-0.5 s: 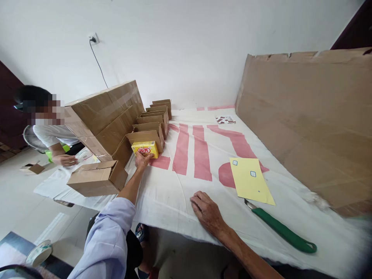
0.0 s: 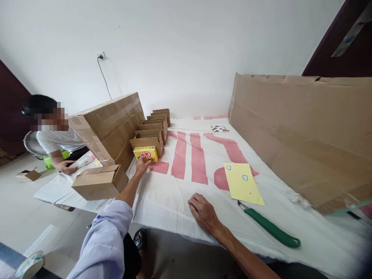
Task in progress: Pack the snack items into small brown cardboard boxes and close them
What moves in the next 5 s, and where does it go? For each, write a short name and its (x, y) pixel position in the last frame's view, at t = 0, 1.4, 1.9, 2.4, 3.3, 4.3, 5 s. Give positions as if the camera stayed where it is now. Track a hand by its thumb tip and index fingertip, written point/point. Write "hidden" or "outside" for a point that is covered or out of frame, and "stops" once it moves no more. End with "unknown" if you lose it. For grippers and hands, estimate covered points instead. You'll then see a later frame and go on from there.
small brown cardboard box: (100, 182) (162, 194) (157, 195) (158, 197) (155, 201) (149, 208) (155, 203)
green utility knife: (269, 226) hidden (250, 211) (251, 210) outside stops
yellow snack box: (146, 154) (135, 160) stops
left hand: (151, 160)/(147, 157) (174, 197)/(171, 177) (138, 191)/(137, 177) (137, 192)/(138, 184) (142, 211)/(142, 189) (134, 208)/(141, 204) (137, 207)/(142, 194)

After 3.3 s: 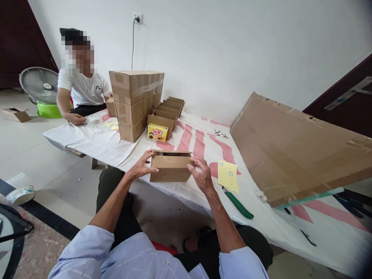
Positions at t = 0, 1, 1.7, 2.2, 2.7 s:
left hand: (158, 170)/(159, 156) (158, 165)/(159, 166) (160, 165)/(160, 159) (154, 166)/(154, 164) (152, 170)/(155, 162)
right hand: (189, 164)/(188, 161) (163, 154)/(162, 157) (205, 158)/(205, 162) (207, 157)/(208, 159) (188, 151)/(190, 154)

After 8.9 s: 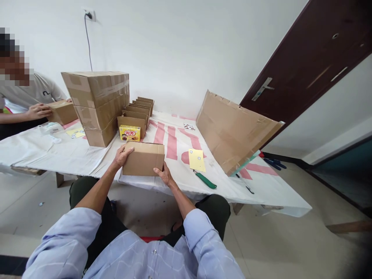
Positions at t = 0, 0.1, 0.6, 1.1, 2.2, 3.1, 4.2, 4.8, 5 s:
small brown cardboard box: (144, 159) (143, 158) (141, 156) (139, 156) (138, 169) (138, 167) (146, 139) (151, 141) (151, 141)
blue snack bag: hidden hidden hidden hidden (142, 174) (146, 176) (159, 151) (150, 158) (151, 158)
left hand: (134, 147)/(133, 145) (134, 147)/(133, 145) (133, 145)/(135, 144) (132, 156)/(134, 149) (112, 183)/(127, 168) (130, 189)/(137, 161) (136, 151)/(134, 138) (142, 164)/(140, 161) (142, 163)/(141, 162)
right hand: (154, 168)/(157, 157) (154, 168)/(157, 157) (154, 167)/(156, 157) (156, 171)/(157, 160) (161, 185)/(153, 186) (141, 171)/(146, 171) (169, 148)/(177, 152) (161, 164)/(159, 158) (160, 163)/(160, 161)

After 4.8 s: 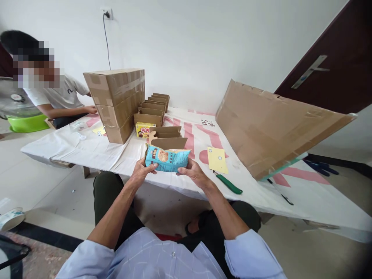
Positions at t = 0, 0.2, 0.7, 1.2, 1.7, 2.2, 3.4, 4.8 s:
small brown cardboard box: (168, 140) (168, 140) (168, 140) (168, 140) (168, 140) (168, 140) (168, 141) (149, 129)
blue snack bag: (167, 159) (168, 159) (165, 169) (165, 170) (165, 162) (167, 156) (130, 147) (144, 147)
left hand: (158, 164)/(156, 161) (158, 163)/(157, 162) (157, 171)/(155, 171) (156, 172)/(154, 171) (154, 165)/(153, 162) (153, 162)/(153, 156) (127, 150)/(123, 146) (139, 148)/(136, 145)
right hand: (179, 166)/(176, 158) (178, 165)/(177, 161) (174, 172)/(174, 172) (176, 171)/(175, 172) (179, 164)/(177, 164) (180, 164)/(180, 158) (174, 150)/(178, 133) (155, 143)/(164, 130)

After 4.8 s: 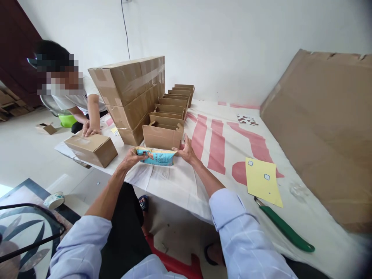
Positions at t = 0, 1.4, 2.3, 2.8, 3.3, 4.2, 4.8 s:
small brown cardboard box: (163, 133) (164, 121) stops
small taped brown cardboard box: (91, 149) (91, 149) (91, 149) (91, 149) (112, 157) (175, 187) (178, 194)
blue snack bag: (156, 157) (162, 143) (166, 133) (163, 136) stops
left hand: (150, 158)/(147, 153) (167, 148)/(159, 143) (170, 138)/(165, 131) (153, 142)/(154, 133) (103, 146)/(98, 145) (153, 187)/(151, 173) (151, 206)/(150, 187)
right hand: (171, 149)/(183, 133) (194, 176)/(189, 175) (195, 175)/(191, 176) (194, 173)/(191, 175) (187, 176)/(186, 169) (201, 189)/(203, 173) (203, 209)/(212, 187)

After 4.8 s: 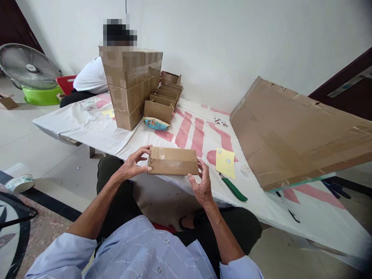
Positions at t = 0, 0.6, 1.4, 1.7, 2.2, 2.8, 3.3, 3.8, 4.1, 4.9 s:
green utility knife: (233, 188) (229, 183) (175, 154) (176, 153) (175, 151) (213, 149) (230, 174) (184, 161) (181, 160) (188, 158)
left hand: (152, 169)/(150, 157) (153, 170)/(150, 157) (156, 167)/(156, 151) (156, 166)/(156, 152) (158, 168)/(158, 152) (158, 170)/(155, 153) (157, 174)/(152, 162) (158, 178)/(154, 164) stops
right hand: (189, 173)/(197, 159) (230, 187)/(230, 184) (178, 153)/(176, 156) (178, 150)/(177, 154) (178, 149)/(178, 153) (213, 149)/(213, 153) (228, 174)/(225, 172) (186, 161)/(180, 162) (183, 159)/(178, 161) (189, 156)/(190, 160)

